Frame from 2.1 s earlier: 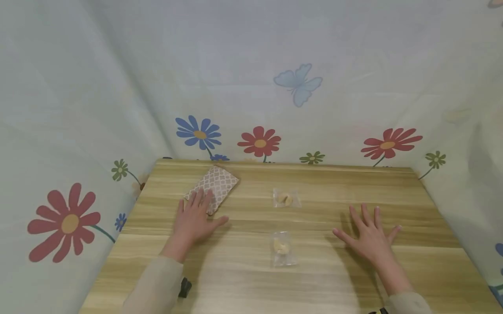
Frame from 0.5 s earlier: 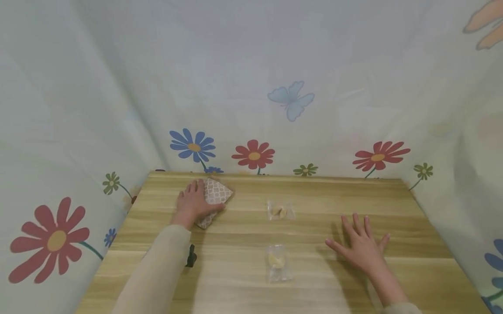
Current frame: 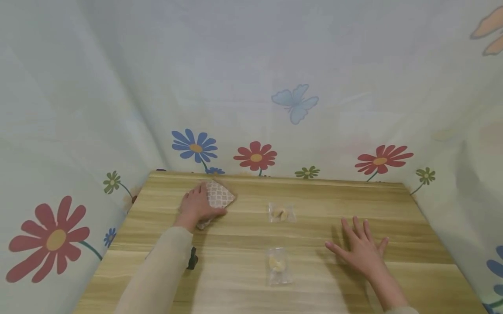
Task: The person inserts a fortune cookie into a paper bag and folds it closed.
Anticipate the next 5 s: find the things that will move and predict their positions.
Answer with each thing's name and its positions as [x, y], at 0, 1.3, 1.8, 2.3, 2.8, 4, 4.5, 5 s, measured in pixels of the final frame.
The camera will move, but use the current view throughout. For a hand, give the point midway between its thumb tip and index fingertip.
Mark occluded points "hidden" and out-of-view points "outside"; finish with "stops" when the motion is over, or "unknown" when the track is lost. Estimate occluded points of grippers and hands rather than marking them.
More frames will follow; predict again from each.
patterned paper bag: [215, 200] [227, 218] [228, 217] [228, 215] [232, 215] [236, 219] stops
left hand: [211, 196] [225, 215] [227, 216] [227, 213] [232, 214] [236, 217] stops

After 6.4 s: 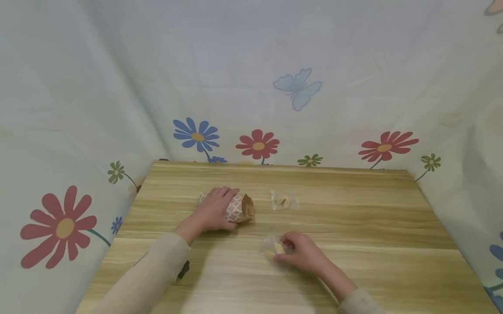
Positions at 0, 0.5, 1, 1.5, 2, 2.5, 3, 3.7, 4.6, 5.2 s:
patterned paper bag: [233, 208] [237, 208] [241, 210] [242, 212] [245, 213] [245, 214] [244, 213] [246, 214] [249, 215] [250, 214]
fortune cookie in clear wrapper: [275, 249] [273, 248] [277, 246] [287, 225] [278, 202] [267, 199] [264, 206] [262, 208] stops
left hand: [233, 206] [237, 206] [242, 207] [244, 208] [247, 210] [246, 210] [246, 209] [247, 210] [250, 209] [252, 208]
right hand: [271, 248] [271, 245] [274, 246] [284, 222] [274, 199] [264, 196] [262, 204] stops

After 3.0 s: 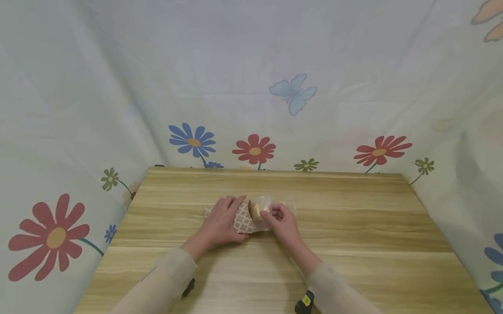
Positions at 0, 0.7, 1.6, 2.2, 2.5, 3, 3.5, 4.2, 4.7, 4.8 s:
patterned paper bag: [241, 219] [243, 220] [246, 220] [247, 220] stops
left hand: [243, 215] [244, 216] [247, 215] [249, 214] [250, 213] [250, 211] [252, 211] [252, 214] stops
right hand: [259, 210] [257, 211] [257, 211] [256, 211] [255, 209] [265, 204] [265, 208] [267, 210] [281, 197] [283, 195]

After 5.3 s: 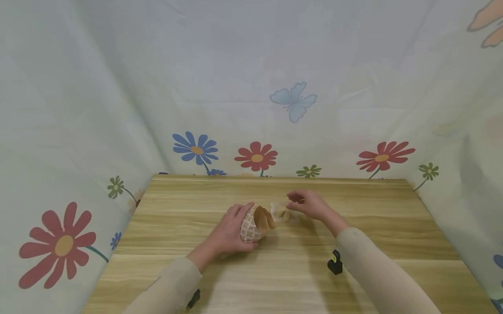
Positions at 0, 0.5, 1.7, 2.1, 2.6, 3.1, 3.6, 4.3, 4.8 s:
fortune cookie in clear wrapper: [282, 213] [280, 212] [279, 220] [280, 222] [286, 215] [275, 202] [268, 211] [267, 214] [267, 216]
right hand: [282, 199] [278, 204] [276, 216] [279, 218] [283, 209] [276, 201] [269, 209] [267, 212] [268, 213]

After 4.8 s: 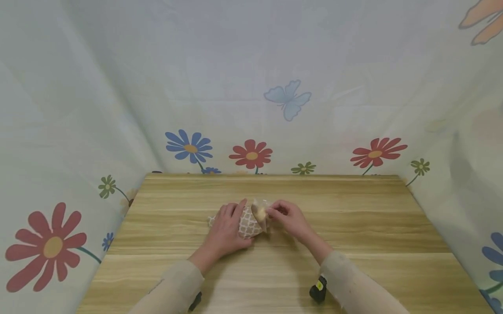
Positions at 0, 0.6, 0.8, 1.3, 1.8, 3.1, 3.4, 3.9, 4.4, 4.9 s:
patterned paper bag: [247, 222] [247, 225] [247, 225] [247, 225] [249, 227] [253, 223] [257, 219] [260, 217] [266, 217] [272, 223]
left hand: [245, 217] [246, 218] [247, 219] [247, 219] [249, 221] [251, 217] [255, 215] [259, 211] [261, 209] [259, 200]
right hand: [263, 210] [264, 214] [264, 215] [266, 216] [259, 214] [264, 215] [269, 210] [270, 204] [274, 199] [281, 199]

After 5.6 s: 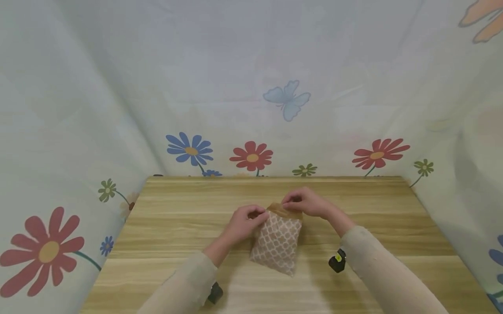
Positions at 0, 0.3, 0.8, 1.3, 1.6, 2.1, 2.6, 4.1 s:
left hand: [263, 212] [261, 213] [257, 210] [257, 211] [256, 211] [254, 213] [255, 214] [252, 210]
right hand: [278, 205] [277, 201] [289, 202] [286, 210] stops

